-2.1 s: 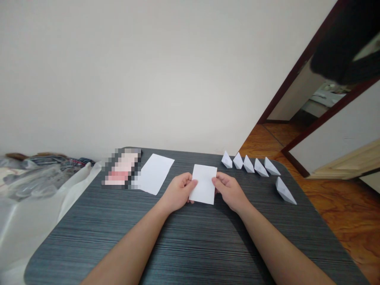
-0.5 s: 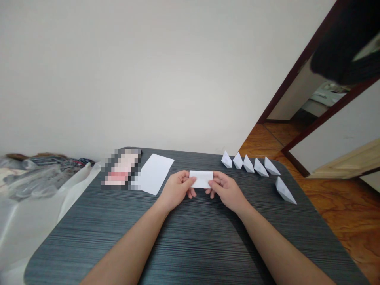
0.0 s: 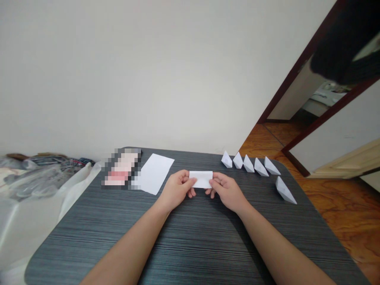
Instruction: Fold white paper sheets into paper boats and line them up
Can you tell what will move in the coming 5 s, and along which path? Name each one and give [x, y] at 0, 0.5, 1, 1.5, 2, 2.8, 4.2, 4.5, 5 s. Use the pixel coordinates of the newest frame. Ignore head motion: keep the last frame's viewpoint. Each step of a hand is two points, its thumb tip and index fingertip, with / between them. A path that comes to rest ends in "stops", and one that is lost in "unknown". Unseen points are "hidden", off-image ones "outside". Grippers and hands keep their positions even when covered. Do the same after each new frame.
white folding paper sheet: [201, 180] [198, 188] [196, 195] [196, 200] [197, 192] [200, 186] stops
left hand: [197, 178]/[195, 182] [199, 181]/[201, 185] [201, 184]/[204, 189] [200, 185]/[203, 192] [198, 182]/[199, 191] [193, 177]/[196, 185] [195, 176]/[196, 182] stops
right hand: [210, 181]/[205, 178] [206, 187]/[204, 191] [204, 191]/[203, 197] [203, 194]/[204, 201] [206, 189]/[206, 196] [210, 184]/[208, 189] [210, 181]/[210, 192] [209, 185]/[204, 187] [209, 187]/[207, 180]

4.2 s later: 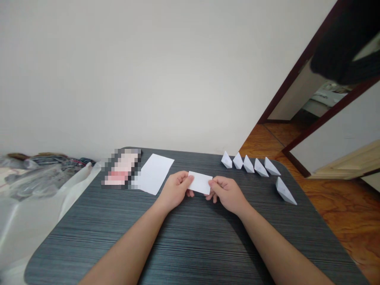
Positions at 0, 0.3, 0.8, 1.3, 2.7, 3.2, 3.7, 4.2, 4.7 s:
left hand: [194, 177]/[195, 182] [193, 176]/[195, 180] [194, 177]/[196, 182] [200, 183]/[201, 187] [199, 182]/[197, 190] stops
right hand: [209, 181]/[210, 192] [208, 185]/[204, 187] [209, 187]/[206, 180] [210, 182]/[211, 186] [213, 180]/[206, 181] [211, 181]/[208, 189] [210, 182]/[208, 188] [210, 182]/[209, 191] [207, 185]/[207, 193]

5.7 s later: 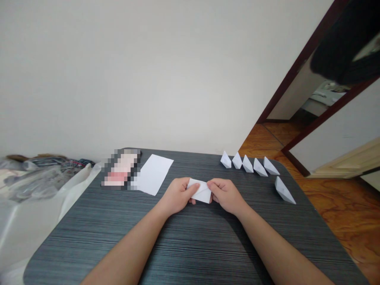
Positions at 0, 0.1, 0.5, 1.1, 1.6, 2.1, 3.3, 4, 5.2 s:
white folding paper sheet: [201, 191] [201, 191] [200, 191] [200, 190] [201, 188] [202, 188] [201, 185] [201, 183] [197, 189]
left hand: [200, 185]/[198, 194] [200, 184]/[198, 194] [203, 189]/[201, 189] [202, 190]/[201, 182] [201, 187]/[201, 184] [201, 189]/[201, 182] [200, 184]/[198, 177] [194, 177]/[199, 175] [198, 181]/[200, 181]
right hand: [208, 183]/[208, 196] [208, 184]/[208, 194] [206, 187]/[210, 196] [206, 187]/[209, 196] [208, 184]/[210, 194] [206, 188]/[209, 196] [210, 181]/[213, 191] [212, 184]/[206, 186] [207, 190]/[199, 187]

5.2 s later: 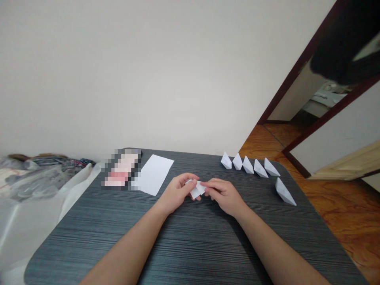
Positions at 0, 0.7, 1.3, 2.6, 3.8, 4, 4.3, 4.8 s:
left hand: [198, 182]/[200, 181] [197, 183]/[200, 185] [197, 183]/[200, 185] [196, 183]/[195, 192] [196, 183]/[196, 192] [197, 185]/[198, 192] stops
right hand: [207, 190]/[199, 187] [209, 183]/[205, 188] [208, 184]/[206, 191] [209, 185]/[207, 193] [211, 182]/[208, 190] [209, 185]/[209, 192] [208, 185]/[208, 194] [208, 188]/[203, 187]

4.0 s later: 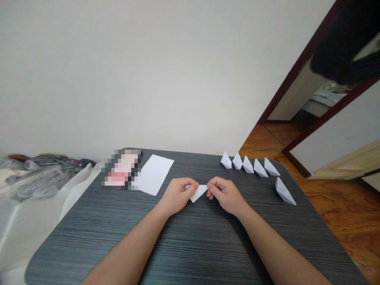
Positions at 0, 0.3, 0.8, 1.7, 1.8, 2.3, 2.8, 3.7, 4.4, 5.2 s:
right hand: [209, 185]/[209, 193] [208, 185]/[208, 194] [208, 188]/[203, 187] [206, 187]/[207, 193] [205, 187]/[208, 194] [208, 186]/[208, 193] [207, 188]/[206, 194] [207, 188]/[207, 194] [205, 196]/[204, 188] [209, 186]/[208, 189]

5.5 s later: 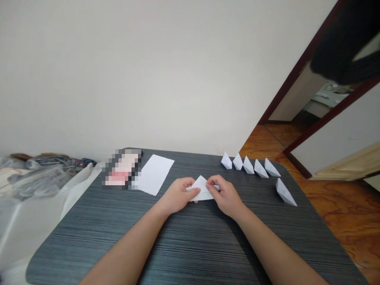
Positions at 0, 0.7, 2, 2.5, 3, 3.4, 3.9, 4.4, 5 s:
white folding paper sheet: [201, 189] [200, 190] [203, 186] [202, 182] [201, 180] [205, 189] [203, 195] [203, 185] [201, 190]
left hand: [201, 189]/[201, 192] [202, 191]/[202, 189] [197, 184]/[197, 180] [194, 179]/[194, 175] [191, 176]/[190, 172] [193, 178]/[193, 171] [190, 175]/[199, 185] [195, 181]/[196, 183] [199, 187]/[200, 191]
right hand: [209, 185]/[208, 186] [204, 192]/[207, 197] [208, 188]/[209, 196] [210, 183]/[211, 191] [211, 182]/[214, 189] [213, 183]/[209, 175] [209, 187]/[203, 186] [209, 185]/[210, 184] [207, 188]/[206, 189]

